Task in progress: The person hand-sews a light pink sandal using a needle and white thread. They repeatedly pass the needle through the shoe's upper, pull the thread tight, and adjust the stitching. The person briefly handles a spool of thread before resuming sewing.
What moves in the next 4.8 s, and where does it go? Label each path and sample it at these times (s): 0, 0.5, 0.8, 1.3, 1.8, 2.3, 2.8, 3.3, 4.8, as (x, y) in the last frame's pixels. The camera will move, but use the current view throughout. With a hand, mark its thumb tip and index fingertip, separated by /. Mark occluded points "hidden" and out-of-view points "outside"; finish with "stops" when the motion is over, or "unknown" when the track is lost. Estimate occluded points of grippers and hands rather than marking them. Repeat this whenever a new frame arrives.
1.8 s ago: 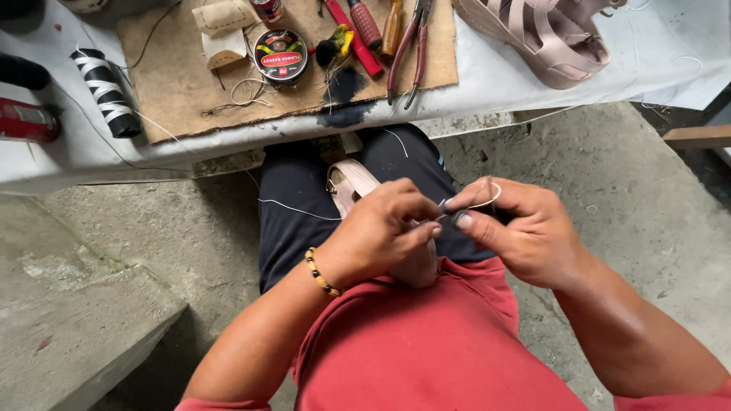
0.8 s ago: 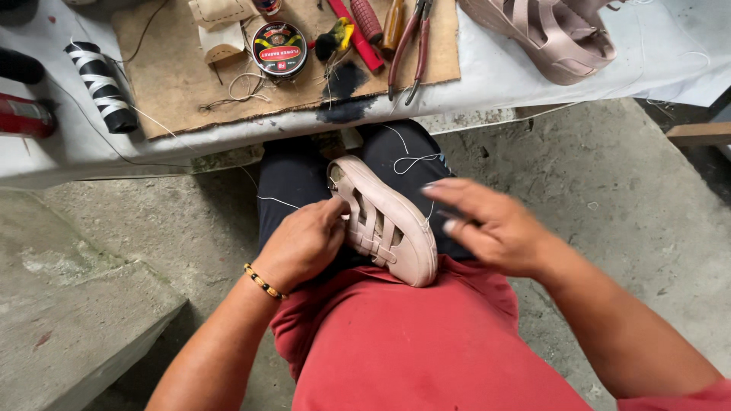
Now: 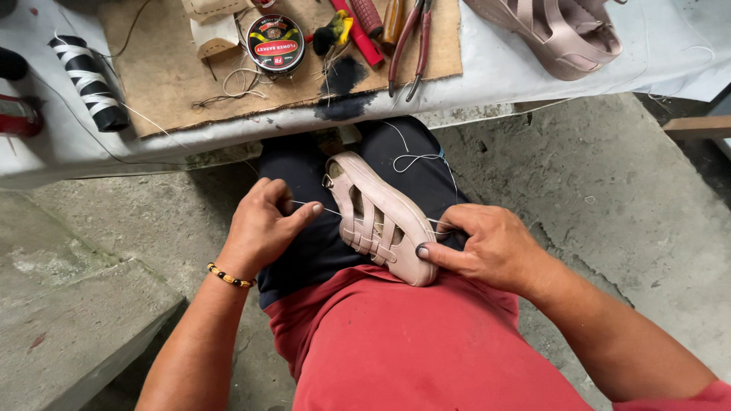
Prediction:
sewing awl needle: (452, 237) (451, 237) (450, 229) (480, 208) (463, 236) (464, 236) (457, 230) (445, 232) (477, 216)
white thread strand: (324, 209) (318, 206) (321, 206) (294, 188) (294, 188) (294, 188) (294, 188) (294, 188) (238, 205)
left hand: (317, 209)/(287, 212) (295, 199)/(272, 213) (305, 204)/(286, 192) (423, 274)/(402, 235) (426, 275)/(399, 240) (427, 275)/(397, 243) (430, 272)/(398, 240) (428, 269)/(392, 248) (309, 244)/(316, 248)
right hand: (424, 248)/(442, 238) (424, 248)/(447, 243) (431, 245)/(433, 223) (486, 215)/(466, 203) (491, 253)/(462, 231) (496, 252)/(463, 233) (490, 239)/(454, 224) (471, 238)/(442, 231) (485, 223)/(465, 213)

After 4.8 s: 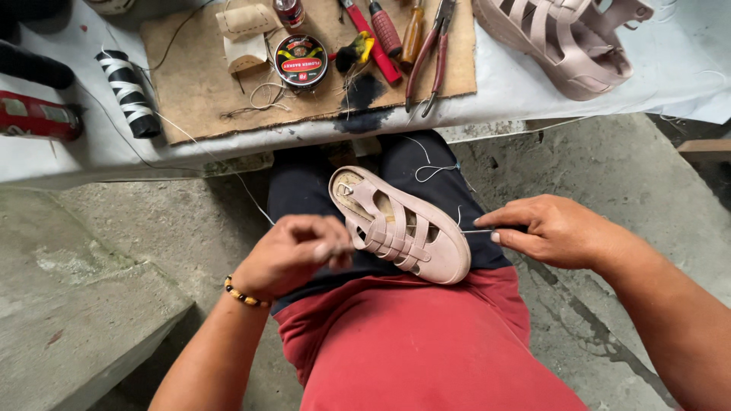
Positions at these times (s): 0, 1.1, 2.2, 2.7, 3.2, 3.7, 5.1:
sewing awl needle: (489, 231) (477, 236) (472, 243) (486, 239) (487, 224) (481, 249) (490, 245)
white thread strand: (263, 210) (283, 202) (288, 203) (285, 199) (286, 199) (302, 193) (345, 211)
left hand: (328, 250)/(333, 255) (381, 238)/(392, 243) (388, 250)/(411, 233) (389, 243)/(404, 236) (388, 243)/(391, 233) (367, 235)/(374, 223) (335, 213)/(337, 196)
right hand: (497, 238)/(477, 227) (489, 245)/(481, 235) (477, 251)/(475, 241) (468, 253)/(501, 239) (465, 264)/(489, 235) (451, 267)/(464, 252) (496, 249)/(482, 243)

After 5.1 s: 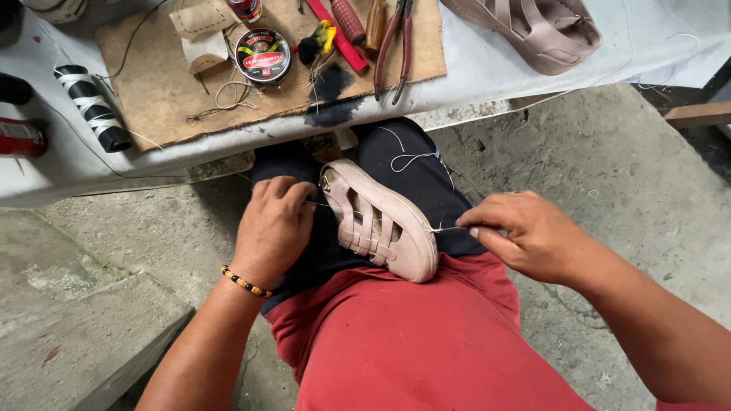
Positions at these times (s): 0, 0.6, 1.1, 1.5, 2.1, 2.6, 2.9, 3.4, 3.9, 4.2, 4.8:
sewing awl needle: (466, 227) (557, 165) (441, 201) (456, 219) (449, 234) (450, 223) (479, 198) (465, 242) (461, 239) (460, 237) (444, 235)
white thread strand: (320, 204) (487, 165) (326, 228) (271, 209) (329, 216) (323, 213) (282, 207) (288, 207) stops
left hand: (312, 208)/(312, 190) (328, 219)/(327, 218) (312, 226)/(296, 242) (345, 229)/(347, 218) (319, 219)/(299, 226) (312, 217)/(302, 204) (407, 273)/(385, 242) (426, 276)/(395, 241) (427, 275)/(395, 238) (426, 275)/(395, 239) (425, 273)/(390, 245)
right hand: (472, 231)/(458, 226) (566, 124)/(568, 81) (439, 221)/(429, 215) (446, 238)/(442, 209) (416, 249)/(438, 236) (435, 242)/(436, 217) (475, 199)/(461, 184) (487, 260)/(460, 238) (489, 256)/(458, 235) (488, 253)/(458, 233) (477, 247)/(445, 231)

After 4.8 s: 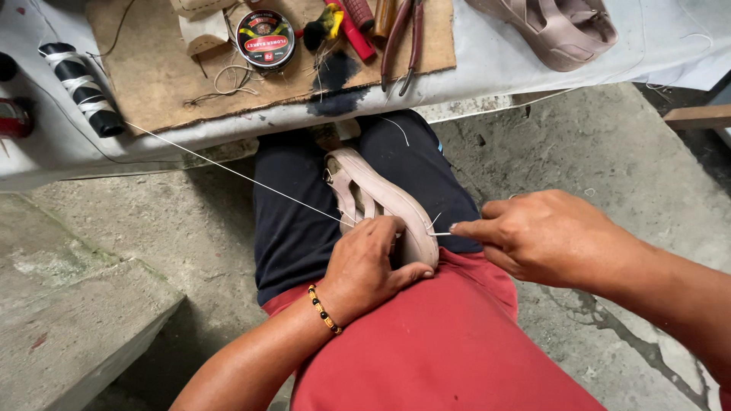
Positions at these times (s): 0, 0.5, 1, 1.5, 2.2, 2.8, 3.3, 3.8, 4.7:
sewing awl needle: (455, 234) (441, 233) (467, 219) (461, 216) stops
black spool of white thread: (82, 90) (82, 90) (82, 90) (82, 90) (93, 6) (148, 84) (152, 102) (164, 55) (208, 48)
white thread strand: (295, 200) (295, 200) (289, 206) (262, 199) (192, 216) (192, 216) (221, 222) (263, 187) (283, 174)
left hand: (431, 271)/(396, 241) (431, 275)/(403, 233) (277, 187)/(275, 182) (246, 176)/(241, 168) (123, 27)/outside (128, 112)/(131, 75) (115, 151)/(140, 123) (172, 183)/(152, 173) (183, 162)/(192, 167)
right hand: (485, 246)/(452, 229) (469, 245)/(444, 232) (483, 222)/(459, 215) (487, 213)/(465, 198) (487, 178)/(473, 161) (255, 122)/(217, 78) (156, 80)/(162, 72) (180, 22)/(189, 15) (206, 1)/(215, 4)

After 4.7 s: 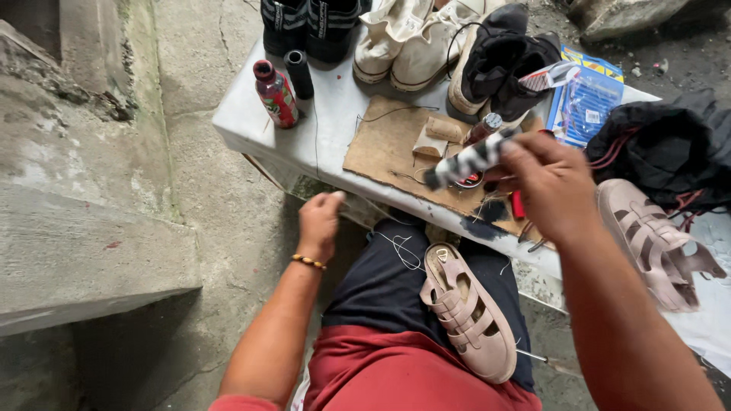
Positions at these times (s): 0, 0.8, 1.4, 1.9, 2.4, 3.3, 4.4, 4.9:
light pink sandal: (468, 313) (468, 313) (468, 313) (468, 313) (468, 313) (486, 325) (479, 325) (475, 339)
sewing awl needle: (549, 361) (549, 361) (549, 361) (549, 361) (549, 361) (572, 377) (575, 381) (567, 379)
black spool of white thread: (469, 160) (455, 150) (412, 166) (355, 104) stops
white thread strand: (397, 244) (403, 246) (399, 235) (399, 235) (431, 252) (410, 254) hidden (392, 262)
left hand: (342, 194)/(342, 200) (384, 182)/(390, 185) (419, 197)/(402, 148) (355, 125)/(335, 102) (424, 220)/(433, 216) (451, 314)/(469, 283) (458, 302)/(457, 307) (439, 321)/(446, 335)
right hand: (501, 146)/(496, 147) (486, 137)/(482, 141) (429, 153)/(429, 148) (500, 256)/(495, 228) (545, 344)/(540, 321) (563, 385)/(553, 377) (563, 393)/(548, 378) (562, 398)/(546, 378)

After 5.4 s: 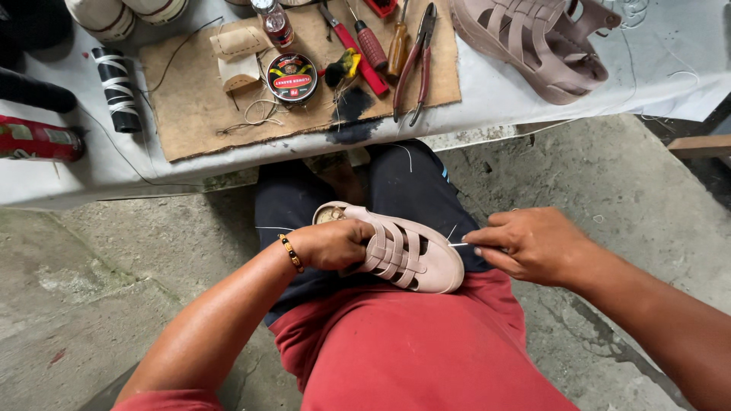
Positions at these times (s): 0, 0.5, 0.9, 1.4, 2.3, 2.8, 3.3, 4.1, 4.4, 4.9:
sewing awl needle: (471, 244) (463, 246) (464, 248) (466, 245) (497, 237) (486, 243) (481, 256) (483, 244) (485, 242) (489, 245)
white thread strand: (274, 228) (282, 228) (283, 228) (285, 226) (294, 230) (295, 230) (281, 231) (284, 215) stops
left hand: (360, 255)/(374, 260) (365, 260)/(370, 268) (376, 261)/(386, 270) (374, 261)/(377, 264) (381, 266)/(377, 269) (378, 256)/(373, 261) (354, 246)/(357, 245) (340, 248)/(345, 228) (343, 246)/(343, 237) (341, 242)/(343, 236)
right hand: (479, 252)/(466, 244) (472, 252)/(455, 245) (469, 255)/(454, 246) (472, 256)/(468, 247) (463, 259)/(517, 250) (490, 236)/(481, 254) (452, 272)/(463, 264) (494, 248)/(478, 239) (494, 247)/(479, 237) (500, 251)/(486, 251)

